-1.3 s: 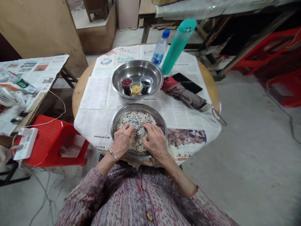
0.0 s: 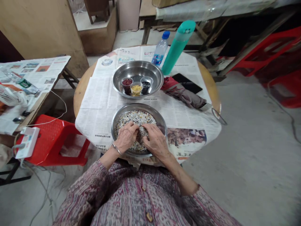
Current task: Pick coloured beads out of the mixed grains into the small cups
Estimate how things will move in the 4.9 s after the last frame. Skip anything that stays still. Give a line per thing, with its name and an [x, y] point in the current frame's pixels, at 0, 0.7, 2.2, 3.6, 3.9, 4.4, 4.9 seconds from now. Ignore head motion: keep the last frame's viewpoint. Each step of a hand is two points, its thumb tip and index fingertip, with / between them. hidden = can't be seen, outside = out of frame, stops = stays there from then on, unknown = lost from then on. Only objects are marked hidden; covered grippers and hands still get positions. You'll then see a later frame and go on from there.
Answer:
left hand: [137, 130]/[139, 131] [134, 128]/[138, 128] [136, 129]/[138, 129] [133, 134]/[134, 135] [138, 134]/[140, 128] [134, 129]/[138, 128] [136, 128]/[136, 130]
right hand: [147, 136]/[141, 126] [145, 135]/[140, 127] [146, 137]/[140, 128] [150, 134]/[142, 127] [149, 134]/[141, 127] [154, 132]/[145, 125] [152, 132]/[144, 126]

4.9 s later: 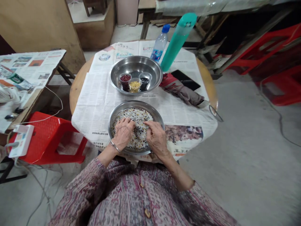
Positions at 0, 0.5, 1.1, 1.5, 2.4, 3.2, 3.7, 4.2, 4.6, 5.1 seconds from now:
small red bead: hidden hidden [131, 122] [133, 123] [135, 125] [134, 126] [130, 119] [127, 111] [123, 76] hidden
left hand: [134, 125]/[133, 127] [133, 125]/[134, 127] [133, 120]/[131, 128] [136, 124]/[134, 127] [135, 127]/[136, 127] [134, 128]/[135, 129] [131, 120]/[131, 119] [129, 112]/[129, 113] [122, 79]/[125, 78] [118, 88]/[120, 87]
right hand: [150, 129]/[142, 123] [142, 130]/[139, 126] stops

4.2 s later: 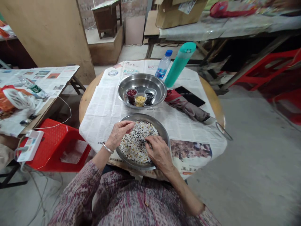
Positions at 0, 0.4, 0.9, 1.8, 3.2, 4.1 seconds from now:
small red bead: [134, 124] [131, 91] hidden hidden hidden hidden
left hand: [136, 125]/[136, 125] [130, 94]/[132, 93] [126, 102]/[128, 101] [133, 143]/[134, 143] [142, 140]/[143, 141] [139, 138]/[139, 140]
right hand: [147, 143]/[144, 140] [147, 143]/[145, 140] [147, 143]/[144, 139] [148, 144]/[145, 140] [149, 143]/[147, 146] [154, 146]/[147, 142]

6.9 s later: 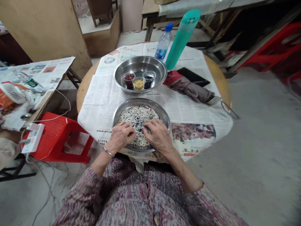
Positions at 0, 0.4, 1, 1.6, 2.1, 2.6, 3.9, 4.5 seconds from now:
left hand: [137, 133]/[132, 135] [133, 129]/[135, 127] [134, 124]/[139, 123] [135, 127]/[137, 125] [139, 128]/[141, 129] [139, 129]/[139, 131] [141, 131]/[140, 129] [136, 125]/[138, 126]
right hand: [144, 129]/[144, 127] [145, 128]/[143, 127] [144, 128]/[143, 128] [144, 128]/[144, 128] [145, 128]/[144, 129] [145, 128]/[144, 129] [152, 130]/[144, 126] [151, 129]/[144, 126]

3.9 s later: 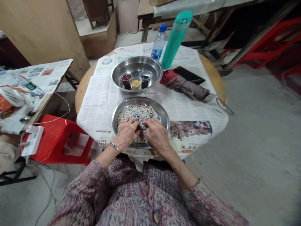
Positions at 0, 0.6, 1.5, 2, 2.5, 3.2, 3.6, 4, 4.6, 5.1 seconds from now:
left hand: [139, 130]/[138, 127] [134, 124]/[136, 125] [140, 126]/[141, 126] [139, 125]/[140, 125] [138, 125]/[140, 126] [137, 126]/[141, 126] [133, 121]/[137, 121] [133, 125]/[138, 124] [136, 125]/[139, 125] [139, 126]/[142, 125]
right hand: [150, 128]/[142, 125] [149, 128]/[142, 124] [149, 127]/[142, 124] [146, 127]/[142, 124] [144, 127]/[141, 126] [144, 127]/[142, 127] [152, 127]/[143, 121] [151, 126]/[143, 121] [148, 126]/[143, 123] [143, 128]/[140, 125]

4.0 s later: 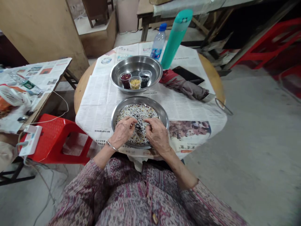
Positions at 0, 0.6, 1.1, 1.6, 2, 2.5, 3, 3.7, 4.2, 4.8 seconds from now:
left hand: [133, 125]/[137, 124] [135, 125]/[138, 125] [138, 126]/[141, 125] [138, 125]/[141, 122] [138, 125]/[143, 125] [139, 126]/[143, 126] [139, 127]/[143, 127] [139, 127]/[142, 128] [135, 127]/[138, 125] [136, 127]/[138, 129]
right hand: [150, 126]/[143, 121] [147, 126]/[142, 123] [143, 128]/[140, 125] [143, 127]/[139, 126] [143, 127]/[141, 128] [143, 128]/[141, 129] [143, 128]/[142, 129] [143, 128]/[142, 130] [147, 126]/[146, 129] [150, 126]/[148, 127]

